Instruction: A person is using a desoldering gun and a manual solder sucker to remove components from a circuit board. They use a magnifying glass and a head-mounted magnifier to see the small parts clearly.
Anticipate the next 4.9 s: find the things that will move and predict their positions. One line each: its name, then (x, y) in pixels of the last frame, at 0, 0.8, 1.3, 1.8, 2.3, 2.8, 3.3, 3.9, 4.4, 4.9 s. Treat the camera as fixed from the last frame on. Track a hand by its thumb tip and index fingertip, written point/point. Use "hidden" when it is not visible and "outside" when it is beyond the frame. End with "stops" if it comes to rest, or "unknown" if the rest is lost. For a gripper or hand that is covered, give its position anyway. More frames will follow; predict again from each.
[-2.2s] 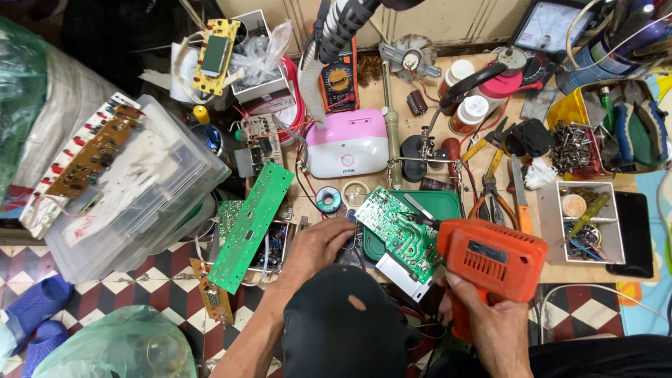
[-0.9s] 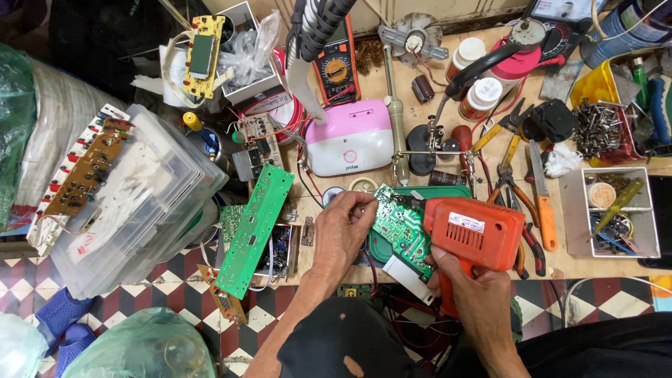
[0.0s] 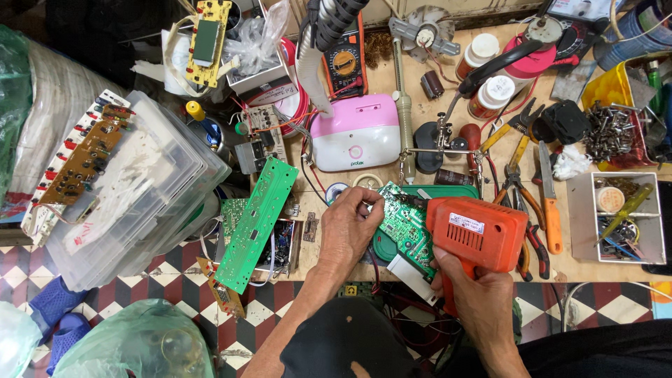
orange soldering gun: (476, 233) (473, 233) (473, 232) (474, 232) (475, 232) (476, 231) (486, 231) (533, 186) (492, 181) (485, 184)
right hand: (440, 249)/(435, 266) (438, 249)/(434, 266) (438, 247)/(434, 267) (439, 247)/(434, 268) (440, 247)/(436, 268) (440, 246)/(435, 269) (448, 245)/(439, 259) (489, 208)/(476, 231) (465, 210)/(462, 241) (460, 214)/(457, 243)

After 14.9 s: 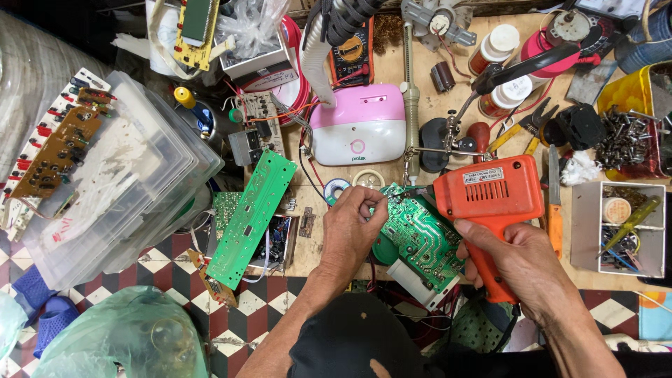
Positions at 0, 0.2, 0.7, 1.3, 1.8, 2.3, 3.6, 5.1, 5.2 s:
orange soldering gun: (488, 193) (488, 193) (513, 189) (502, 196) (498, 196) (500, 196) (493, 197) stops
right hand: (462, 223)/(461, 253) (462, 222)/(460, 254) (480, 215)/(468, 245) (471, 220)/(463, 254) (469, 222)/(460, 254) (471, 221)/(460, 253) (464, 224)/(454, 255) stops

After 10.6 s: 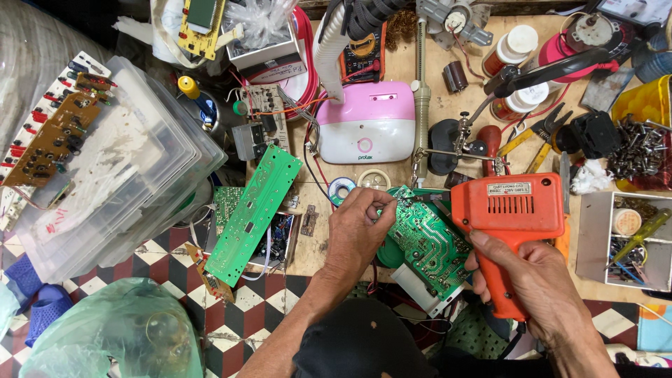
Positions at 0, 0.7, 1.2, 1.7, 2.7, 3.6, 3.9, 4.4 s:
orange soldering gun: (507, 209) (507, 208) (506, 208) (506, 207) (507, 206) (567, 227) outside outside
left hand: (391, 205)/(390, 206) (390, 205)/(391, 205) (390, 204)/(391, 205) (390, 205)/(391, 206) (393, 204)/(392, 205) (383, 202)/(383, 197) (349, 208)/(348, 196) (338, 238)/(340, 221)
right hand: (475, 233)/(469, 266) (474, 232)/(467, 265) (474, 232)/(469, 266) (474, 232)/(470, 267) (476, 232)/(470, 265) (524, 243)/(506, 262) (638, 256)/(599, 269) outside

